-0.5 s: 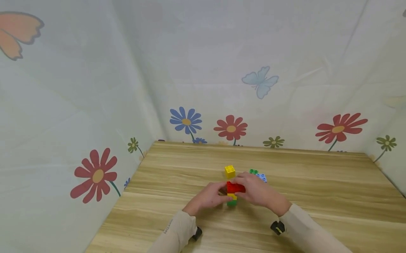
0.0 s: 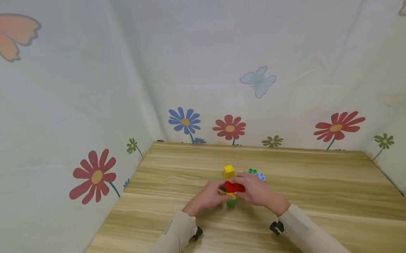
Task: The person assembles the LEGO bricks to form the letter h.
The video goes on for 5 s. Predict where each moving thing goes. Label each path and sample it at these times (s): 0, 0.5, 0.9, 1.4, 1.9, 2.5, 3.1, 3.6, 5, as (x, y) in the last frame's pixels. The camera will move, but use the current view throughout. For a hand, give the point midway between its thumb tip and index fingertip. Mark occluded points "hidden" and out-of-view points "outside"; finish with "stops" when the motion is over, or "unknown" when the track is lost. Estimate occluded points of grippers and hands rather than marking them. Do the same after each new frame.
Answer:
two-tone blue brick stack: (261, 177) (261, 177) (261, 177) (261, 177) (261, 177) (261, 177) (261, 185) (259, 184) (254, 192)
left hand: (229, 191) (228, 190) (228, 190) (229, 189) (229, 188) (232, 187) (234, 186) (234, 187) (237, 186)
right hand: (227, 188) (227, 187) (230, 186) (240, 183) (252, 175) (253, 175) (251, 179) (251, 181) (245, 190)

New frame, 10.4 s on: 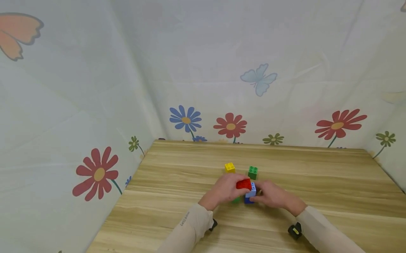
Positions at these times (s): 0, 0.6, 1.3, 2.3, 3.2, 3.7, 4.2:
left hand: (245, 183) (244, 184) (244, 185) (231, 185) (230, 186) (231, 187) (234, 187)
right hand: (243, 193) (243, 193) (243, 194) (248, 192) (249, 169) stops

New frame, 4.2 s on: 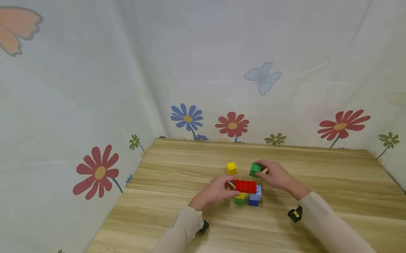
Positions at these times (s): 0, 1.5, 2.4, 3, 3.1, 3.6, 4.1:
square green brick: (255, 169) (246, 180) stops
right hand: (249, 168) (239, 178) (236, 178) stops

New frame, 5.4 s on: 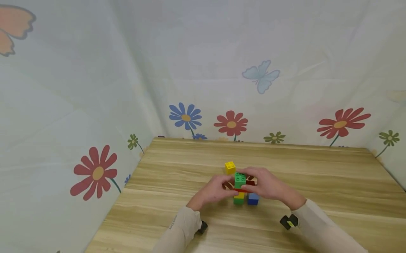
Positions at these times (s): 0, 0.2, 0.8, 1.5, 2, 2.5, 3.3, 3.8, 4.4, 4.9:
long red brick: (246, 188) (244, 188) (238, 187) (235, 188) (235, 188) (235, 189) (235, 188) (237, 187) stops
yellow and green brick stack: (239, 199) (237, 198) (230, 198) (228, 200) (227, 200) (227, 200) (227, 200) (229, 199) stops
two-tone blue brick stack: (253, 199) (251, 198) (245, 196) (242, 197) (242, 197) (242, 198) (242, 197) (243, 197) stops
square green brick: (240, 181) (237, 180) (231, 181) (228, 181) (228, 182) (228, 182) (227, 182) (229, 181) stops
square yellow brick: (230, 167) (230, 167) (230, 167) (230, 167) (230, 168) (232, 168) (237, 169) (239, 166) (238, 164) (235, 169)
left hand: (234, 188) (233, 187) (226, 187) (222, 188) (222, 188) (222, 188) (224, 187) (225, 186) stops
right hand: (234, 178) (233, 176) (234, 167) (229, 164) (225, 164) (226, 167) (232, 166) (233, 164) (232, 162) (228, 166)

